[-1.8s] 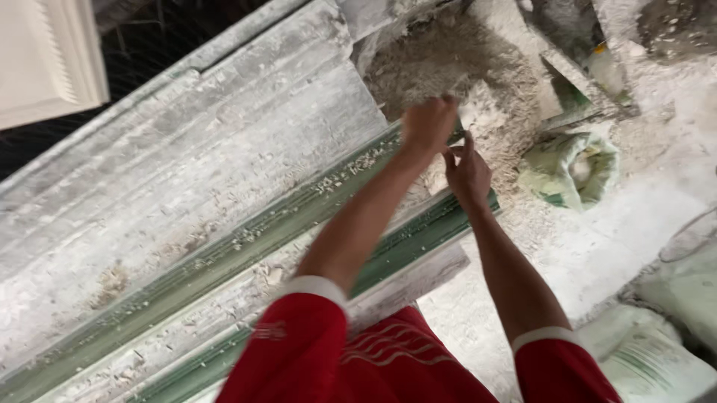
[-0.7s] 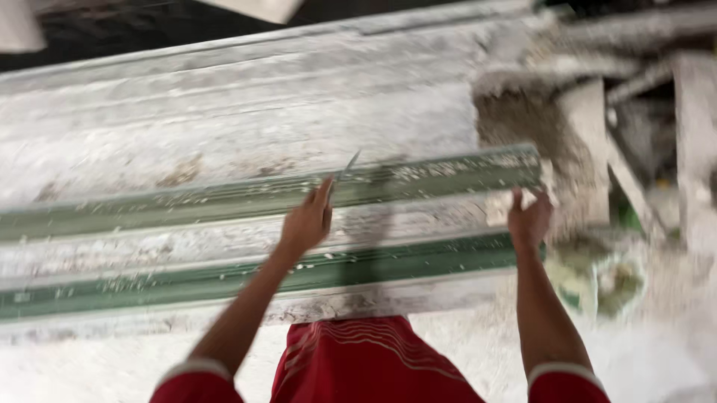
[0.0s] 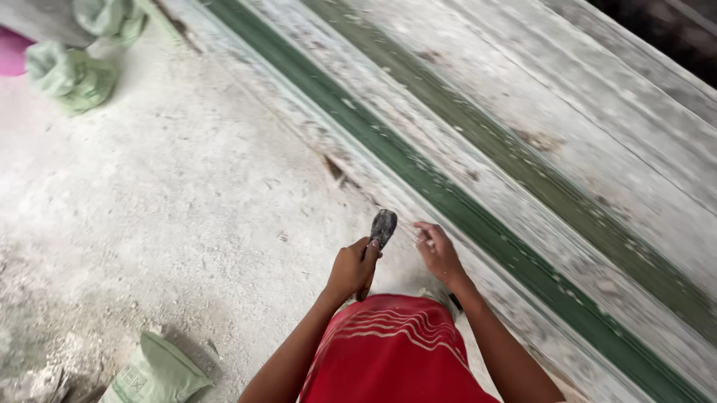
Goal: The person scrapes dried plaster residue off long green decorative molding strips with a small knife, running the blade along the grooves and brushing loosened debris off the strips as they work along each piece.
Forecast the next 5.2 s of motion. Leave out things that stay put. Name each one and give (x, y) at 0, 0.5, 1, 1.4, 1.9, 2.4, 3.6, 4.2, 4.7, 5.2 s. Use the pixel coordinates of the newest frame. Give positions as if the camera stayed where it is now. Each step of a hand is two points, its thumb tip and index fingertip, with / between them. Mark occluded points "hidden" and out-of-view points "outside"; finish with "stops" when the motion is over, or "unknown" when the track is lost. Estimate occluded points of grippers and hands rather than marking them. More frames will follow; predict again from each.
small knife with purple handle: (378, 240) (297, 189) (269, 61) (275, 17) outside outside outside (274, 13) outside outside
left hand: (372, 243)/(375, 253) (290, 179)/(295, 189) (241, 37)/(243, 37) (255, 22)/outside (271, 32)/(274, 24) (252, 15)/(254, 10) outside (264, 7)/(286, 18) outside outside
right hand: (416, 239)/(415, 224) (301, 206)/(299, 179) (272, 70)/(274, 55) (275, 28)/(281, 20) outside outside (353, 122)/(379, 126) (363, 118)/(385, 122) (359, 120)/(382, 119) (359, 117)/(382, 117)

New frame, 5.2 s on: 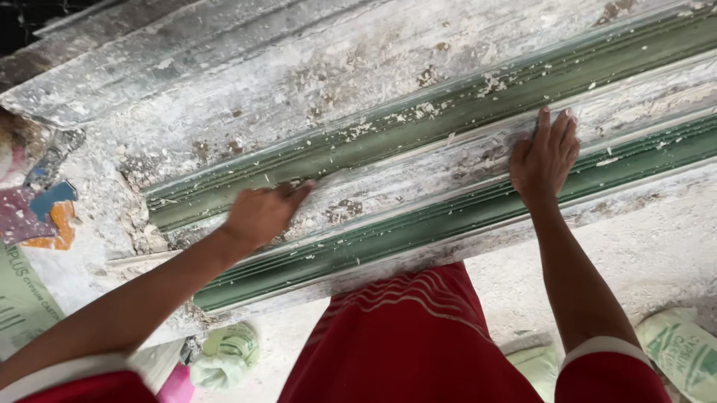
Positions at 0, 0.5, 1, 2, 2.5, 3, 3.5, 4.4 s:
small knife with purple handle: (314, 184) (329, 176) (384, 153) (460, 128) (509, 112) (563, 92) (624, 73) outside
left hand: (293, 198)/(318, 178) (315, 191)/(332, 171) (383, 159)/(391, 139) (455, 137)/(464, 118) (501, 128)/(523, 96) (564, 101)/(572, 80) (618, 82)/(636, 59) outside
right hand: (525, 138)/(545, 109) (520, 137)/(546, 110) (555, 134)/(566, 109) (651, 90)/(686, 62) (648, 94)/(681, 67) outside outside outside

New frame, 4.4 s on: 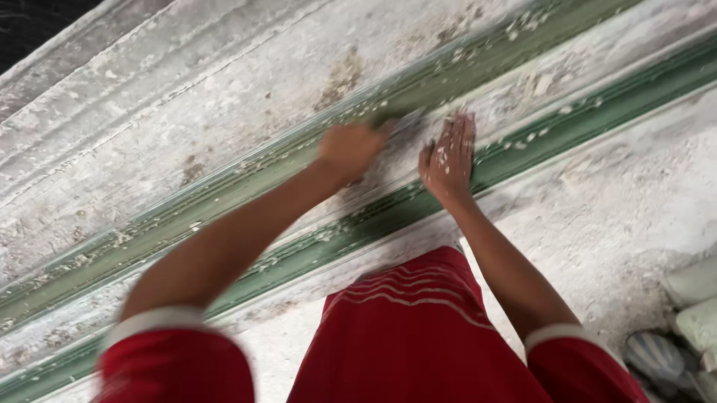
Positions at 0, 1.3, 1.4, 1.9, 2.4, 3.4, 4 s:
small knife with purple handle: (394, 125) (487, 93) (456, 97) (432, 157) (341, 269) outside (71, 349)
left hand: (365, 148)/(389, 121) (467, 108)/(484, 83) (441, 116)/(450, 96) (432, 179)/(415, 156) (353, 276)/(337, 274) outside (99, 336)/(92, 331)
right hand: (434, 145)/(453, 117) (569, 44)/(572, 7) (566, 47)/(570, 10) (557, 44)/(560, 16) (361, 230)/(368, 236) outside (74, 358)/(69, 341)

